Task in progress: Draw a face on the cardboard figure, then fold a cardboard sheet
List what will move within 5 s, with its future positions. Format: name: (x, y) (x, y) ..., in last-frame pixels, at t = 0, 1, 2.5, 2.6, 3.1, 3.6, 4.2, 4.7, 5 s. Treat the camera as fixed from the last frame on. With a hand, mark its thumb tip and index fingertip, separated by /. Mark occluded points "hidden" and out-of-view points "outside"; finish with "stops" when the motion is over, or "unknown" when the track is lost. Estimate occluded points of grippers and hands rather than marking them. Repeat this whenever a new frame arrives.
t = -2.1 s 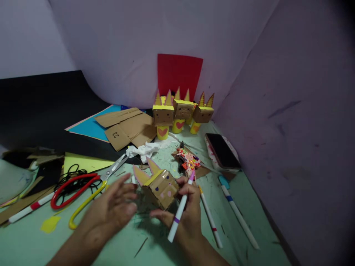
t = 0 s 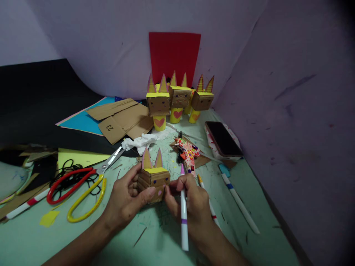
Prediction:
white marker with purple band: (184, 209) (186, 209) (199, 189) (194, 189) (196, 189) (193, 188) (194, 188) stops
left hand: (157, 186)/(150, 164) (152, 182)/(148, 163) (146, 181)/(150, 162) stops
right hand: (169, 187)/(176, 192) (174, 187)/(178, 193) (176, 184)/(170, 189) (173, 186)/(168, 188) (173, 185)/(168, 187) (170, 185)/(166, 185) (172, 186)/(166, 187) (172, 185)/(168, 188) (174, 182)/(169, 187)

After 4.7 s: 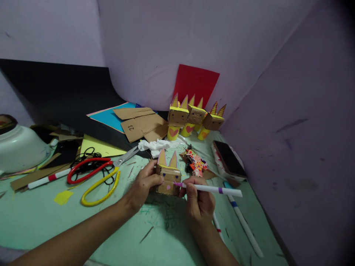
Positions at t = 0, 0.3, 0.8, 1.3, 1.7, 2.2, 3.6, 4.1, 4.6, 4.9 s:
white marker with purple band: (209, 189) (210, 188) (208, 190) (212, 189) (212, 190) (209, 190) (216, 188) (211, 192) (209, 196) (208, 198)
left hand: (164, 177)/(168, 162) (165, 175)/(167, 161) (168, 173)/(168, 161) (167, 173)/(167, 160) (168, 173)/(168, 160) (167, 174)/(167, 162) (168, 173)/(168, 162) (171, 188)/(168, 163) (173, 187)/(169, 164) (169, 183)/(165, 164)

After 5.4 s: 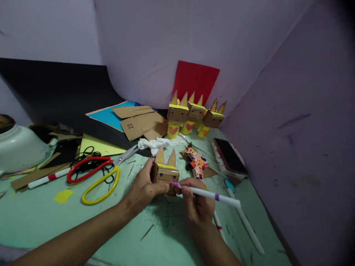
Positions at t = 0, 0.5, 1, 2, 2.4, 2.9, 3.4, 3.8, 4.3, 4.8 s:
white marker with purple band: (206, 194) (211, 191) (212, 192) (218, 186) (220, 182) (214, 188) (210, 190) stops
left hand: (171, 185)/(166, 163) (172, 185)/(167, 161) (171, 186)/(168, 162) (171, 182)/(167, 162) (163, 182)/(167, 161) (170, 185)/(171, 160) (169, 188)/(172, 159) stops
right hand: (183, 188)/(178, 189) (187, 187)/(183, 187) (189, 187)/(184, 187) (199, 178)/(190, 183) (205, 173)/(196, 174) (193, 181)/(187, 184) (189, 184)/(184, 186) stops

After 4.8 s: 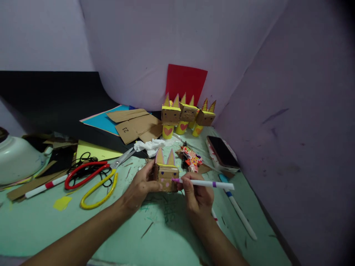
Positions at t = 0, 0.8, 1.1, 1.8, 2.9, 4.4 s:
right hand: (185, 179)/(180, 183) (177, 182)/(171, 182) (178, 181)/(173, 182) (180, 181)/(174, 182) (179, 181)/(174, 181) (182, 182)/(178, 185)

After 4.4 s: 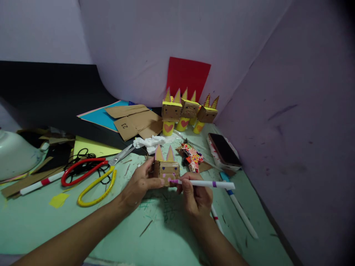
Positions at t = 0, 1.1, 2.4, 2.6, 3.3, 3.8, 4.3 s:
white marker with purple band: (203, 183) (202, 184) (222, 180) (214, 181) (208, 178) stops
right hand: (183, 180)/(178, 183) (185, 179)/(178, 180) (201, 173)/(194, 176) (192, 175)/(187, 179) (188, 175)/(184, 180) stops

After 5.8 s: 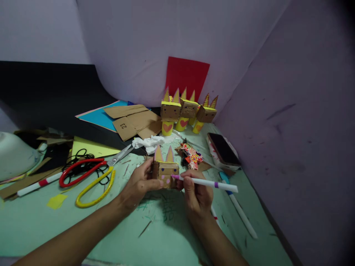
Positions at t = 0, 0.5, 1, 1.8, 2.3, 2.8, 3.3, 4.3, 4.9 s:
white marker with purple band: (205, 183) (205, 180) (205, 181) (205, 181) (205, 181) (207, 180) (206, 180) (216, 175) (226, 186)
left hand: (166, 183)/(167, 159) (165, 183)/(166, 158) (166, 183)/(166, 158) (167, 183)/(166, 158) (166, 183)/(166, 156) (165, 184)/(166, 157) (166, 181)/(166, 157) (158, 183)/(163, 151) (159, 182)/(162, 150)
right hand: (185, 178)/(179, 181) (184, 176)/(180, 180) (185, 177)/(181, 182) (186, 176)/(180, 181) (185, 176)/(179, 179) (187, 174)/(182, 181) (186, 174)/(180, 179) (201, 164)/(193, 160) (207, 172)/(200, 163)

